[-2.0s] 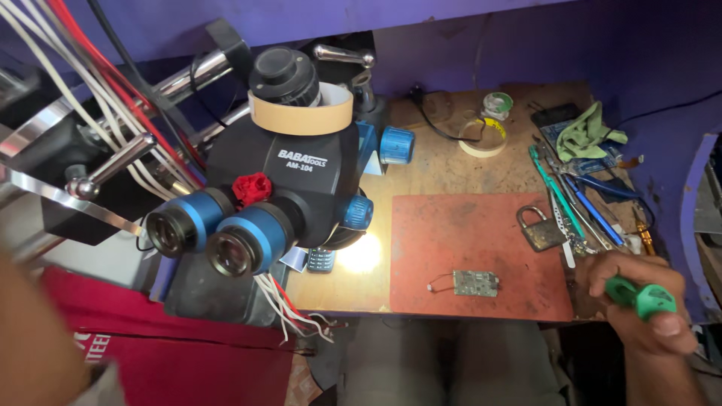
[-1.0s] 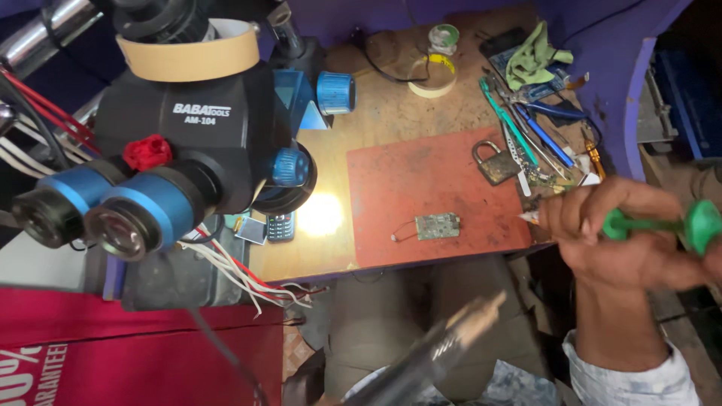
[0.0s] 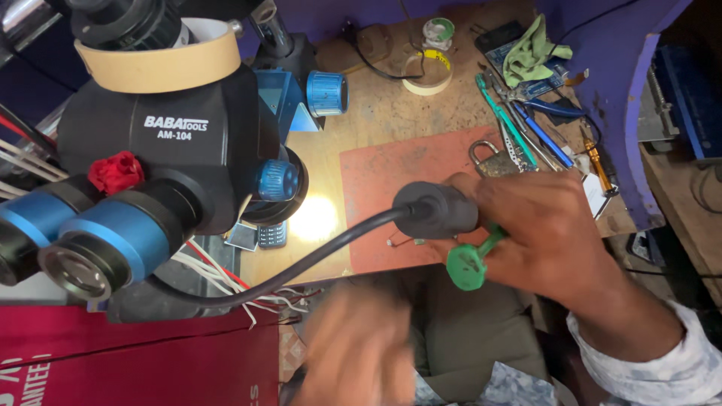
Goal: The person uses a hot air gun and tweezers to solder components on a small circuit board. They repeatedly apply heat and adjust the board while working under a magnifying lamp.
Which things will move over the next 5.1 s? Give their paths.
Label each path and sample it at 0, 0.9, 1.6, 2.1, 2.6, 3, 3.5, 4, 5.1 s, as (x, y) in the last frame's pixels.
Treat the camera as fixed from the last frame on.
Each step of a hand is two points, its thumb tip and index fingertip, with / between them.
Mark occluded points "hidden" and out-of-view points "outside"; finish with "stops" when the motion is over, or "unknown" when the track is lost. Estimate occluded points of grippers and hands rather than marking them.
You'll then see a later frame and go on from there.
black hot air gun: (438, 211) (381, 175) (370, 188) stops
flux paste syringe with green plunger: (499, 235) (553, 210) (508, 216) (499, 218) (496, 219) (493, 219) (498, 229) (498, 231) (508, 214)
left hand: (406, 293)/(373, 252) (427, 220)/(412, 181) (426, 219)/(409, 183) stops
right hand: (445, 248)/(459, 203) (672, 200)/(540, 221) (573, 213)/(494, 230) (554, 212)/(484, 230) (552, 216)/(482, 231) (547, 218)/(479, 231) (555, 231)/(484, 241) (552, 234)/(483, 243) (558, 214)/(493, 228)

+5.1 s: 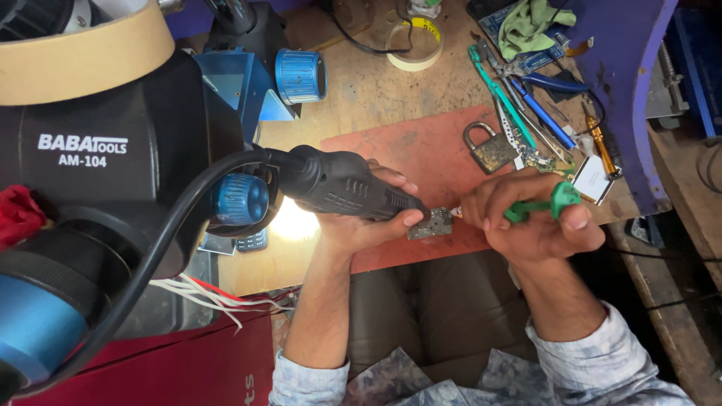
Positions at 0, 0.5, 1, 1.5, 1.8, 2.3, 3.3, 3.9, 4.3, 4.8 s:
flux paste syringe with green plunger: (513, 212) (512, 215) (570, 145) (584, 113) stops
metal tweezers: (510, 138) (510, 138) (510, 138) (510, 138) (510, 138) (624, 147) (509, 205) (501, 216) stops
left hand: (418, 214)/(396, 179) (418, 215)/(397, 179) (419, 217)/(397, 182) (420, 216)/(400, 184) (420, 217)/(401, 184) (420, 221)/(403, 186) (420, 224)/(403, 190) (422, 227)/(404, 187) stops
right hand: (577, 219)/(496, 230) (579, 225)/(499, 233) (555, 176)/(548, 154) (521, 181)/(541, 165) (526, 173)/(546, 166) (606, 146)/(629, 146) (494, 218)/(492, 204) (483, 231)/(479, 216) stops

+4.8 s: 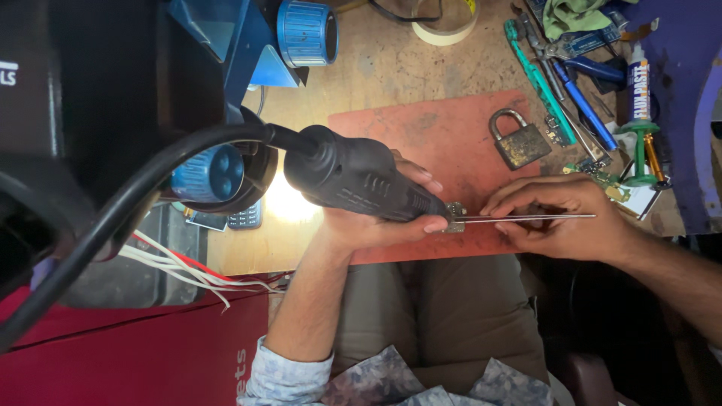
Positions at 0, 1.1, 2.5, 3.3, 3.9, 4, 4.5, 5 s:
black hot air gun: (363, 179) (364, 187) (350, 186) (342, 191) stops
left hand: (438, 227)/(425, 179) (439, 236)/(425, 185) (431, 223)/(415, 180) (425, 225)/(412, 182) (427, 225)/(411, 181) (427, 226)/(411, 182) (426, 225)/(410, 181) (422, 223)/(403, 180)

